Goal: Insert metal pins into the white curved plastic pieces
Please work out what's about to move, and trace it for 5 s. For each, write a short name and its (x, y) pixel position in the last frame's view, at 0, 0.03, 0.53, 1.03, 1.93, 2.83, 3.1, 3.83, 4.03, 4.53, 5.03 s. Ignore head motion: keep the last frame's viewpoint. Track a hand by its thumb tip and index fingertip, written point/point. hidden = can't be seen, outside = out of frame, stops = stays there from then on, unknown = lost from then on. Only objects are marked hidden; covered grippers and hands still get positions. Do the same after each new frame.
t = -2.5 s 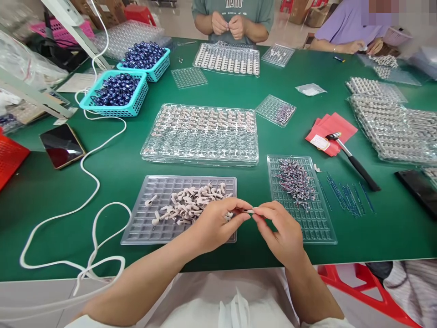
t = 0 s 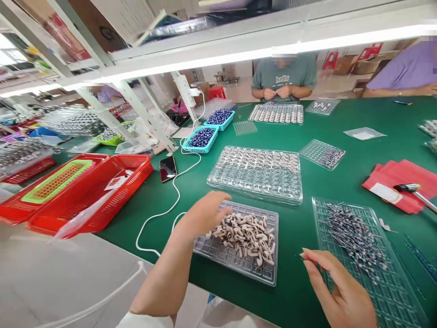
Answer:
white curved plastic piece: hidden hidden hidden (250, 200) (286, 252) (279, 250) (280, 249) (280, 249) (280, 248) (278, 244) (287, 241)
thin metal pin with wires: hidden hidden hidden hidden (369, 283) (298, 259) (298, 261) (299, 260) (301, 261) (305, 260) (310, 253)
left hand: (230, 206)/(231, 199) (225, 198)/(225, 192) (216, 179)/(211, 182) (252, 199)/(248, 193) (287, 249)/(292, 258) (297, 258)/(288, 267) (298, 257)/(292, 267) (297, 256)/(291, 265) (297, 256)/(290, 264) (293, 252)/(287, 259) (291, 239)/(297, 238)
right hand: (309, 266)/(304, 256) (309, 266)/(304, 257) (315, 267)/(306, 257) (402, 287)/(397, 283) (378, 295)/(370, 292) (304, 268)/(296, 258) (305, 269)/(300, 263) (309, 267)/(306, 267) (311, 267)/(309, 267) (318, 265)/(316, 267) (323, 261)/(323, 261)

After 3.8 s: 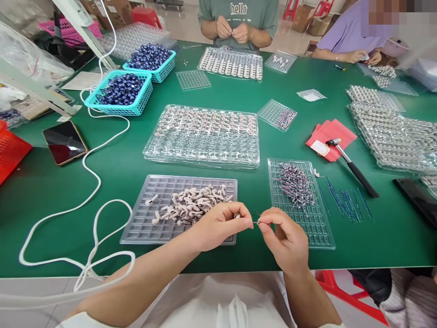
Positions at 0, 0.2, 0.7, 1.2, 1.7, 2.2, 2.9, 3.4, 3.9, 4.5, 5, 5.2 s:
white curved plastic piece: (238, 217) (237, 216) (235, 213) (244, 208) (247, 210) (248, 209) (247, 209) (249, 210) (251, 211) (251, 213) (253, 216) (253, 216)
thin metal pin with wires: (255, 222) (257, 223) (261, 220) (265, 212) (264, 211) (262, 213) (260, 212) (258, 212) (258, 212) (256, 213) hidden hidden
left hand: (253, 221)/(248, 228) (253, 221)/(247, 228) (250, 217)/(244, 224) (248, 206)/(254, 202) (253, 208)/(255, 207) (255, 212)/(253, 211) (254, 213)/(253, 211) (251, 214)/(254, 209) (251, 214)/(256, 212) (251, 215)/(257, 213) (252, 219)/(259, 216) (252, 219)/(258, 216)
right hand: (263, 225)/(261, 226) (265, 224)/(264, 226) (271, 221)/(269, 223) (275, 216)/(275, 216) (273, 217)/(272, 216) (271, 218)/(270, 216) (267, 217)/(266, 215) (264, 218)/(261, 215) (264, 217)/(260, 214) (262, 218)/(256, 215) (260, 220)/(261, 215) (262, 222)/(260, 218)

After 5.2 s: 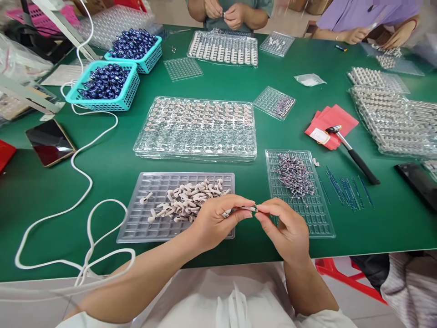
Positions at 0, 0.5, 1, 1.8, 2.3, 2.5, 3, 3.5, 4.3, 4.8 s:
thin metal pin with wires: hidden hidden hidden hidden hidden hidden hidden (299, 199) (270, 224) (255, 215)
left hand: (249, 213)/(255, 209) (249, 214)/(256, 212) (248, 214)/(259, 213) (249, 215)/(258, 213) (203, 204)/(209, 195) (168, 162)/(170, 154) (178, 122)/(175, 123) (199, 133)/(194, 137) (264, 222)/(261, 224) (254, 215)/(251, 220)
right hand: (260, 216)/(257, 212) (260, 217)/(257, 214) (260, 216)/(256, 214) (260, 217)/(254, 214) (266, 219)/(261, 210) (264, 222)/(257, 215) (299, 224)/(292, 217) (305, 201)/(301, 200) (283, 229)/(276, 230) (263, 219)/(258, 217)

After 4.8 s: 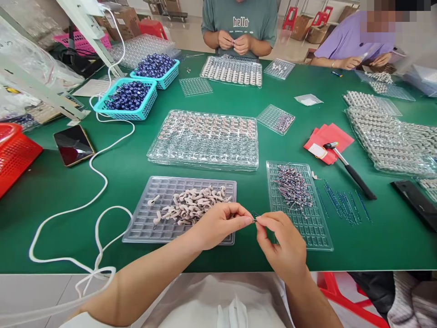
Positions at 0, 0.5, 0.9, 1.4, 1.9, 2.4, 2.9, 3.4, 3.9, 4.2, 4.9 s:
white curved plastic piece: hidden hidden hidden (236, 213) (240, 213) (245, 211) (250, 210) stops
thin metal pin with wires: (255, 220) (254, 223) (256, 223) (261, 219) (251, 232) (245, 232) (264, 214) (262, 212) stops
left hand: (254, 220)/(251, 225) (253, 222)/(244, 228) (253, 223)/(243, 228) (239, 213)/(246, 207) (249, 204)/(255, 206) (253, 214)/(259, 212) (252, 212)/(253, 210) stops
right hand: (262, 226)/(257, 222) (260, 228)/(258, 225) (264, 227)/(264, 225) (271, 221)/(271, 221) (262, 231)/(260, 231) (258, 233)/(255, 232) (274, 220)/(274, 218) (271, 219)/(271, 216) stops

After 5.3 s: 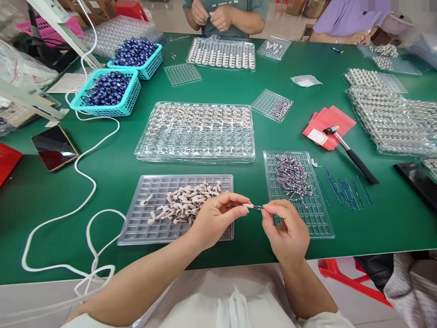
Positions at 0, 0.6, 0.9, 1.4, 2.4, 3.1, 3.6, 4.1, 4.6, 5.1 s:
left hand: (250, 210)/(248, 205) (248, 209)/(249, 206) (248, 211)/(250, 209) (247, 212)/(252, 213) (247, 213)/(253, 213) (246, 213)/(252, 211) (246, 212)/(248, 208) (242, 213)/(245, 208) (182, 192)/(186, 178) (154, 133)/(148, 135)
right hand: (266, 212)/(264, 209) (262, 213)/(257, 210) (260, 215)/(256, 209) (260, 217)/(256, 214) (258, 219)/(252, 213) (258, 219)/(253, 214) (262, 212)/(259, 214) (260, 214)/(258, 218) (263, 226)/(260, 213) (289, 218)/(285, 211)

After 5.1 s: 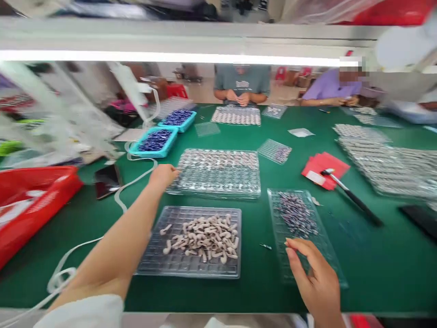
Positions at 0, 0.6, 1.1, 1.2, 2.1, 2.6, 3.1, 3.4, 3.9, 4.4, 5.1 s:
white curved plastic piece: (179, 170) (238, 216) (257, 248) (255, 250) hidden hidden (242, 235) (239, 231) (242, 232) (249, 235) (249, 233)
thin metal pin with wires: hidden (309, 241) (304, 242) (300, 242) (255, 244) (256, 248) (259, 240) (240, 273) (240, 258) (250, 252) (260, 240)
left hand: (182, 171)/(177, 172) (240, 212)/(239, 208) (259, 244)/(259, 246) (257, 244)/(257, 246) (253, 243)/(253, 250) (252, 243)/(245, 249) (245, 237)/(251, 235) (244, 234)/(250, 228) (244, 230)/(255, 230) (250, 233)/(257, 229) (250, 236)/(251, 233)
right hand: (292, 252)/(287, 245) (314, 245)/(314, 247) (315, 250)/(313, 253) (312, 251)/(309, 252) (261, 251)/(257, 247) (264, 251)/(261, 252) (270, 246)/(267, 250) (258, 265)/(252, 265) (251, 262)/(243, 260) (261, 257)/(257, 256) (270, 245)/(267, 248)

